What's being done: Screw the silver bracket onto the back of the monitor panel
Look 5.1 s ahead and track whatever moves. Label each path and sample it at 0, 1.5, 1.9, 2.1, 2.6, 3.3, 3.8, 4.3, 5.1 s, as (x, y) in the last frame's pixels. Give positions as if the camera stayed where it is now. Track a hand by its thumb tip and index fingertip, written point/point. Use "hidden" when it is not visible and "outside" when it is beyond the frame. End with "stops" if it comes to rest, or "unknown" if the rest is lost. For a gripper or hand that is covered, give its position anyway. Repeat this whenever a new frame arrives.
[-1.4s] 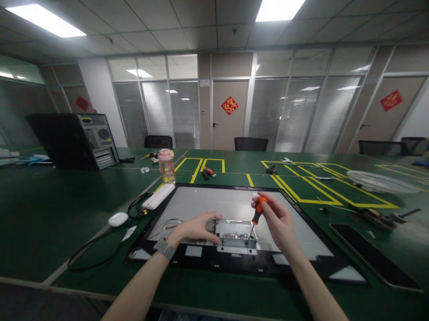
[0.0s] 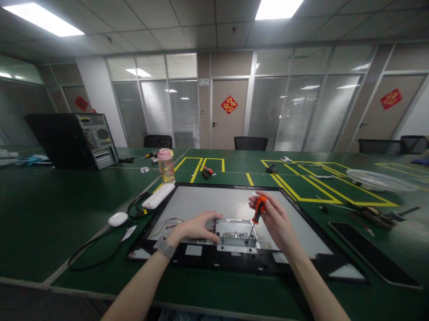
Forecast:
orange and black screwdriver: (257, 215) (241, 218) (239, 217) (236, 215) (228, 218) (235, 219) stops
right hand: (266, 200)/(257, 193) (246, 210)/(251, 203) (245, 210)/(246, 200) (242, 209)/(238, 199) (226, 214)/(225, 206) (236, 210)/(234, 204) (240, 207)/(234, 198) (241, 207)/(233, 197) (240, 208)/(233, 200)

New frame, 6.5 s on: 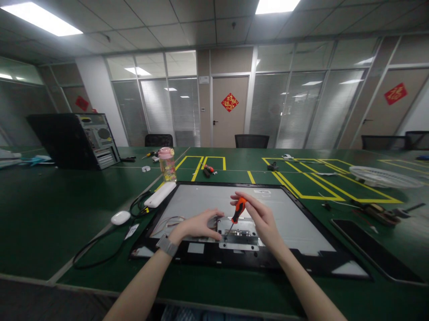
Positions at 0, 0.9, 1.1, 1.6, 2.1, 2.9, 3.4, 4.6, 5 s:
right hand: (245, 203)/(235, 195) (245, 203)/(237, 201) (244, 206)/(237, 202) (245, 204)/(237, 199) (246, 202)/(236, 196) (241, 205)/(236, 198) (245, 202)/(238, 192) (248, 202)/(242, 202) (247, 201)/(239, 199)

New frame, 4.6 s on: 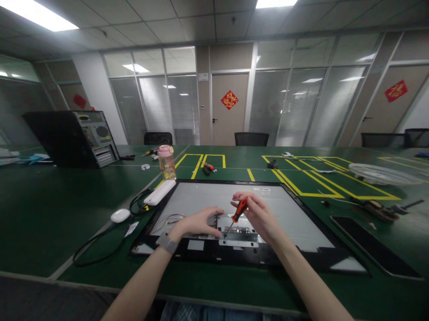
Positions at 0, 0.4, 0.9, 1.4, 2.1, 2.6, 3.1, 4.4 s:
right hand: (248, 199)/(241, 200) (246, 199)/(239, 196) (245, 200)/(238, 195) (244, 202)/(237, 196) (247, 198)/(239, 194) (246, 198)/(237, 190) (244, 198)/(238, 188) (245, 199)/(239, 193)

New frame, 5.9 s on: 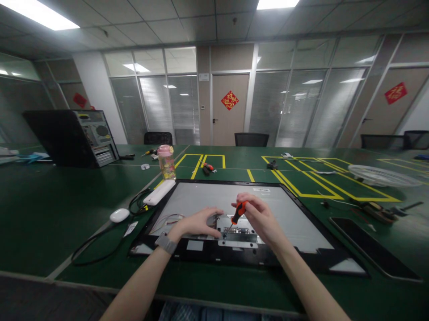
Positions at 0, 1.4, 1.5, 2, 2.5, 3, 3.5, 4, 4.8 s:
right hand: (246, 203)/(240, 202) (241, 202)/(238, 195) stops

